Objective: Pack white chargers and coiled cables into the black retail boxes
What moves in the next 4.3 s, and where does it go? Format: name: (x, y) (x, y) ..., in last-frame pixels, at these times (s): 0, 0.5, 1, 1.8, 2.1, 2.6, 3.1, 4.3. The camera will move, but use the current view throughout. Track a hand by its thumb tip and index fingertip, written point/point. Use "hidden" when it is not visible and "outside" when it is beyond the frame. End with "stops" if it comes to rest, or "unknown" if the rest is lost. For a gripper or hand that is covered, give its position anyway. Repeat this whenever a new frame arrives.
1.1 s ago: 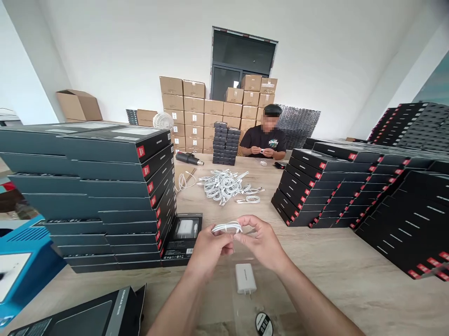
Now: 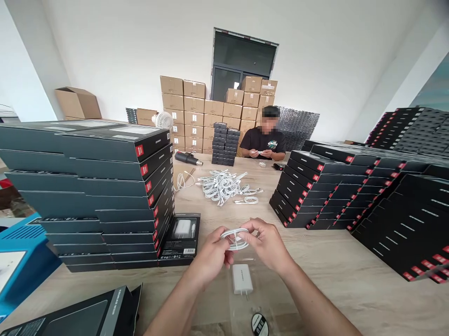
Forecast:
coiled white cable: (235, 239) (231, 238) (229, 226) (236, 232) (232, 233) (236, 234) (234, 235) (244, 240)
left hand: (237, 236)/(233, 242) (233, 235)/(229, 242) (234, 224)/(234, 226) (245, 237)/(242, 242) (240, 232)/(236, 237) (243, 235)/(240, 242) (244, 232)/(237, 241) (248, 235)/(244, 242)
right hand: (239, 233)/(238, 235) (239, 237)/(237, 235) (251, 217)/(248, 208) (244, 235)/(241, 234) (241, 237)/(240, 237) (240, 236)/(242, 248) (241, 242)/(238, 256) (256, 223)/(250, 221)

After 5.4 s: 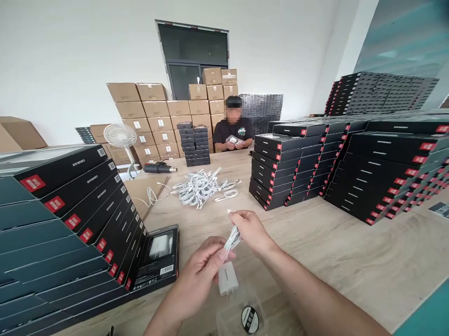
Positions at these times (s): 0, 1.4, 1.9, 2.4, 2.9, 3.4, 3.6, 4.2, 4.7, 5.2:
coiled white cable: (232, 240) (224, 238) (247, 297) (220, 236) (209, 244) (211, 255) (211, 251) (205, 255) (204, 257) (219, 263)
clear tray with white charger: (234, 296) (234, 296) (232, 300) (212, 240) (201, 233) (206, 238) (205, 236) (199, 243) (197, 243) (213, 247)
left hand: (228, 250)/(236, 262) (225, 251)/(222, 237) (222, 326)/(202, 322) (210, 251)/(210, 241) (198, 241)/(193, 241) (208, 246)/(204, 238) (211, 251)/(205, 236) (195, 242)/(193, 231) (197, 241)/(195, 227) (216, 241)/(213, 228)
right hand: (229, 214)/(237, 226) (221, 216)/(221, 227) (234, 257)/(241, 267) (219, 215)/(216, 215) (218, 238)/(211, 217) (210, 242)/(207, 232) (210, 239)/(210, 230) (215, 236)/(210, 231) (218, 231)/(223, 229) (225, 230)/(215, 228)

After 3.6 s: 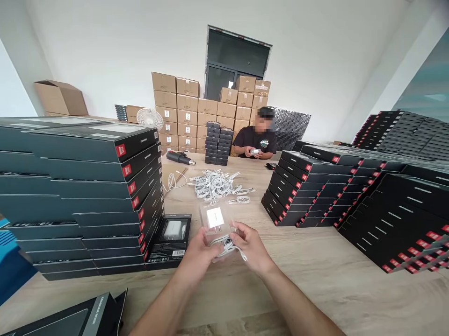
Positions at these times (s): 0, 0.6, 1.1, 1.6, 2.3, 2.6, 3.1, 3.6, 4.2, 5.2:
coiled white cable: (224, 245) (219, 247) (220, 248) (232, 258) (225, 264) (220, 263) (219, 260) (219, 260) (221, 260) (239, 264)
clear tray with white charger: (218, 231) (212, 235) (211, 235) (225, 242) (221, 246) (216, 246) (215, 244) (214, 244) (217, 242) (238, 247)
left hand: (227, 245)/(221, 230) (214, 233)/(212, 223) (216, 232)/(214, 219) (236, 237)/(233, 225) (230, 250)/(231, 232) (222, 248)/(224, 229) (221, 244)/(219, 228) (222, 244)/(219, 228) (218, 247)/(223, 228) (240, 264)/(236, 239)
right hand: (227, 234)/(225, 226) (232, 232)/(225, 227) (238, 229)/(240, 228) (241, 230)/(232, 226) (233, 232)/(222, 231) (233, 236)/(220, 228) (232, 238)/(220, 224) (229, 240)/(218, 224) (228, 250)/(222, 228) (252, 225)/(246, 210)

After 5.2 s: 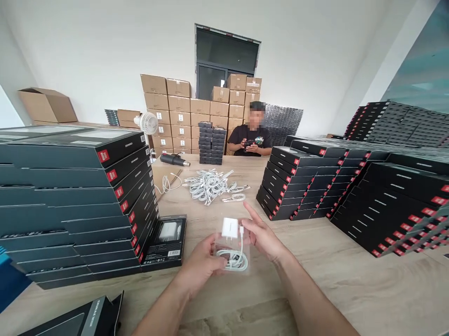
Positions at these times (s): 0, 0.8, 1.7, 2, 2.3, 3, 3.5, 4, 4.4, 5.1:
coiled white cable: (232, 260) (224, 242) (224, 223) (220, 227) (232, 227) hidden hidden hidden hidden hidden
clear tray with white charger: (232, 245) (228, 233) (235, 214) (230, 213) (241, 213) (236, 225) (240, 245) (235, 236) stops
black retail box: (79, 320) outside (211, 238) (218, 245) (239, 240) (241, 239) (247, 236) (243, 234) stops
left hand: (232, 260)/(230, 237) outside/(148, 294) (206, 252)/(210, 209) (214, 251)/(211, 205) (231, 247)/(225, 203) (228, 240)/(207, 203) (231, 237)/(234, 227) (220, 226)/(224, 222) (223, 228)/(229, 224) (222, 226)/(225, 212)
right hand: (243, 222)/(239, 208) (242, 225)/(245, 219) (252, 213)/(256, 206) (262, 208)/(252, 199) (259, 218)/(248, 213) (256, 212)/(247, 210) (257, 210)/(257, 207) (253, 220)/(250, 218) (250, 223)/(247, 220) (253, 223)/(245, 221)

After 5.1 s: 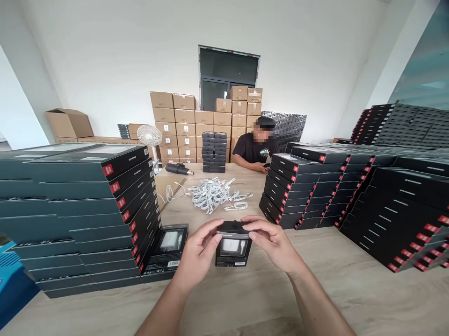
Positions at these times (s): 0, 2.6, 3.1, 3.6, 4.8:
black retail box: (233, 245) (166, 237) stops
black retail box: hidden outside outside (221, 279) (230, 275)
right hand: (250, 232)/(243, 229) (218, 239)/(220, 212) (434, 186)/(426, 173) unknown

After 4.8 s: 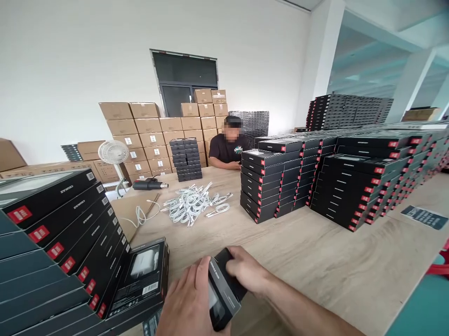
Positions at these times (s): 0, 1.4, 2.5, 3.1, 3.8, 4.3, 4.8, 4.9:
black retail box: (217, 291) hidden outside stops
clear tray with white charger: hidden (205, 283) (218, 298) stops
coiled white cable: (222, 208) (222, 208) (201, 254) (222, 257) (213, 253) (217, 255) (204, 255) (199, 257)
left hand: (212, 312)/(210, 259) (207, 320)/(211, 268) (185, 254)/(200, 255) (205, 263)/(213, 280) (193, 257)/(195, 282) (201, 255)/(200, 280) (190, 255)/(193, 269) (194, 258)/(190, 271)
right hand: (226, 274)/(219, 269) (229, 224)/(225, 217) (198, 253)/(197, 252) (220, 234)/(216, 246) (213, 260)/(221, 278) (216, 250)/(209, 241) (212, 272)/(204, 275) (203, 299)/(196, 298)

